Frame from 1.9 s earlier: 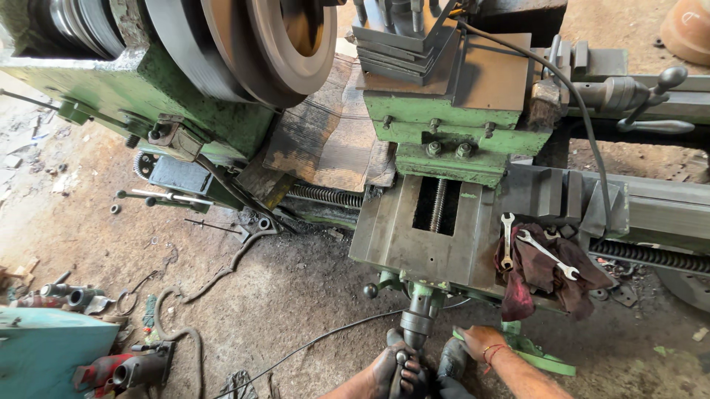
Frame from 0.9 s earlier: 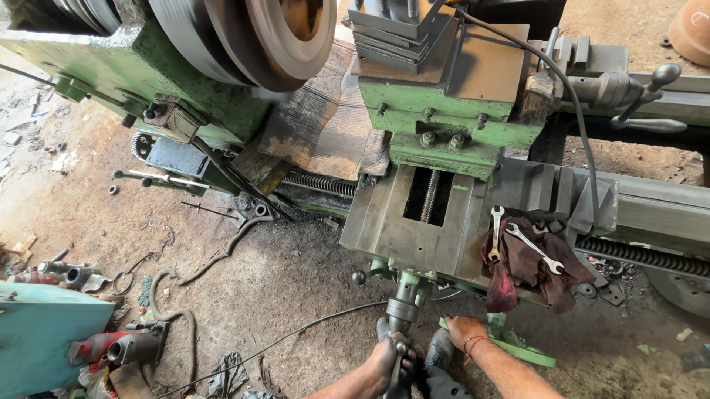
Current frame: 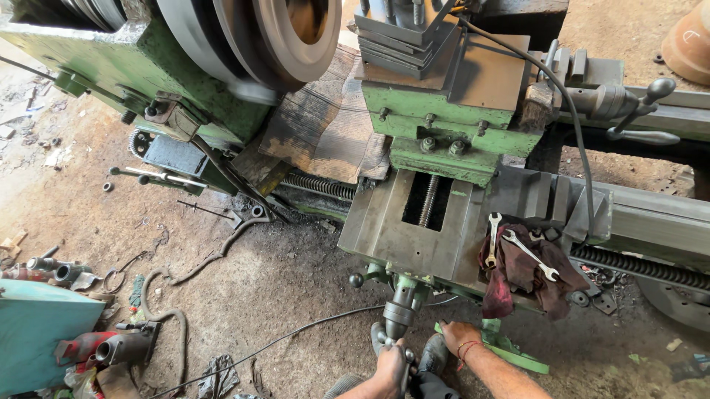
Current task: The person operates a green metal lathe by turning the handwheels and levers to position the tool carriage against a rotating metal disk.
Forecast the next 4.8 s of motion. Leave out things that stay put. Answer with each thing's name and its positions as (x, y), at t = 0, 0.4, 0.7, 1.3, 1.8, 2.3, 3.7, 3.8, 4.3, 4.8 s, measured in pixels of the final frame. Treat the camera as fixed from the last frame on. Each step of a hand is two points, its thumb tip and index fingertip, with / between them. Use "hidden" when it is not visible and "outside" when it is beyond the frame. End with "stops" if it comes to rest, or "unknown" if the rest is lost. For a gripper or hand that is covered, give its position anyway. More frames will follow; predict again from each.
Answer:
steel ball-crank cross-slide handle: (395, 348) (394, 345) (391, 344) (392, 343) (392, 340) (390, 335) (392, 332) (392, 333) (404, 326) (418, 312)
green carriage handwheel: (494, 349) (492, 348) (483, 343) (485, 345) (484, 346) (481, 341) (485, 338) (485, 339) (479, 333) (447, 318)
left hand: (402, 339)/(406, 350) (400, 337)/(404, 347) (401, 337)/(404, 348) (402, 337)/(406, 346) (408, 336)/(407, 349) (423, 338)/(409, 342) (425, 332)/(421, 340) (426, 333)/(422, 343) (421, 334)/(418, 337) (433, 322)/(426, 324)
right hand: (443, 328)/(442, 326) (440, 336)/(440, 322) (448, 339)/(451, 323) (445, 338)/(454, 331) (443, 335)/(455, 329) (460, 330)/(457, 330) (450, 332)/(461, 327) (451, 334)/(462, 327) (466, 330)/(460, 317) (433, 317)/(445, 305)

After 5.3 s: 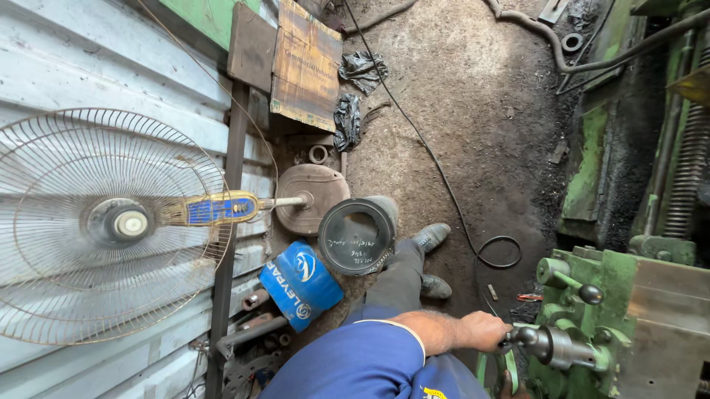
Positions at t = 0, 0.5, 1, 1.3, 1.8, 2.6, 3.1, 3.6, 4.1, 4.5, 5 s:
steel ball-crank cross-slide handle: (519, 336) (509, 334) (540, 344) (550, 350) (509, 300) (520, 326) (520, 325) (522, 327) (514, 323) (525, 329) (532, 331)
green carriage handwheel: (501, 364) (493, 362) (506, 364) (514, 366) (526, 371) outside outside outside stops
left hand: (505, 351)/(503, 337) (490, 344)/(495, 333) (524, 354)/(532, 347) (524, 351)/(531, 348) (505, 306)/(510, 302) (542, 335)/(525, 337) (536, 334)/(517, 328) (536, 339)/(516, 314) (530, 333)/(511, 292) (534, 334)/(518, 314) (540, 330)/(527, 316)
right hand: (497, 349)/(510, 358) (495, 354)/(507, 361) (495, 338)/(509, 343) (499, 334)/(512, 339) (519, 342)/(525, 351) (537, 377)/(539, 385) (537, 387)/(538, 385) (527, 375)/(531, 382) stops

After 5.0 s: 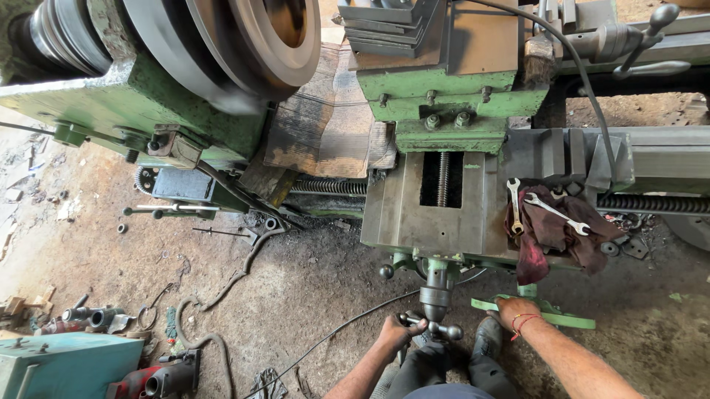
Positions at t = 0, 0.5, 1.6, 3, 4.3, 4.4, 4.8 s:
left hand: (427, 323)/(420, 327) (422, 323)/(409, 328) (421, 324)/(402, 327) (419, 322)/(415, 330) (427, 324)/(424, 330) stops

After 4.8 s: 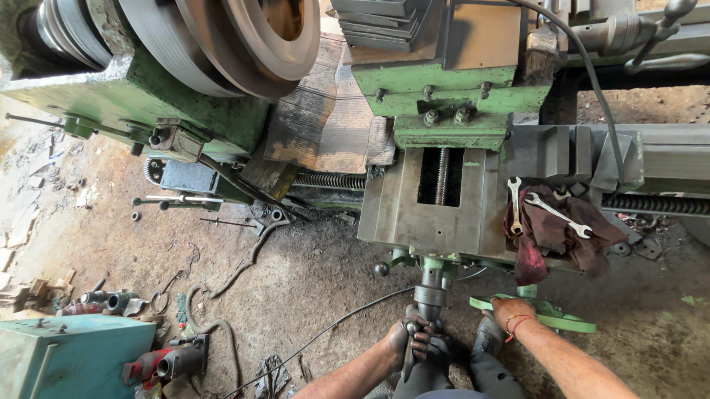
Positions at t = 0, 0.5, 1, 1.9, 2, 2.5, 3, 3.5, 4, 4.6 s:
steel ball-crank cross-slide handle: (414, 330) (414, 333) (418, 331) (428, 330) (428, 329) stops
left hand: (425, 322)/(422, 329) (426, 323)/(422, 329) (429, 322)/(425, 328) (428, 320)/(432, 324) (431, 320)/(433, 325) (435, 319)/(438, 326) (436, 320)/(439, 326) (437, 319)/(443, 326) (456, 319)/(449, 333) (467, 324)/(449, 331)

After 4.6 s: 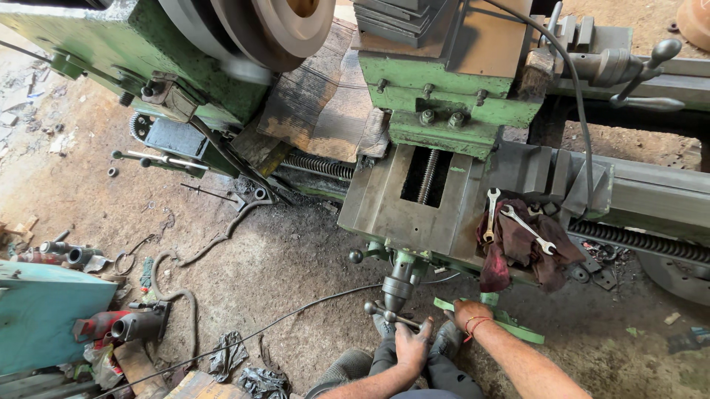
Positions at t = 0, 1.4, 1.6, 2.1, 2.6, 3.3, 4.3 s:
left hand: (430, 321)/(412, 327) (427, 319)/(417, 318) (425, 318)/(418, 329) (421, 317)/(412, 335) (419, 316)/(411, 330) (415, 316)/(408, 326) (387, 319)/(404, 323)

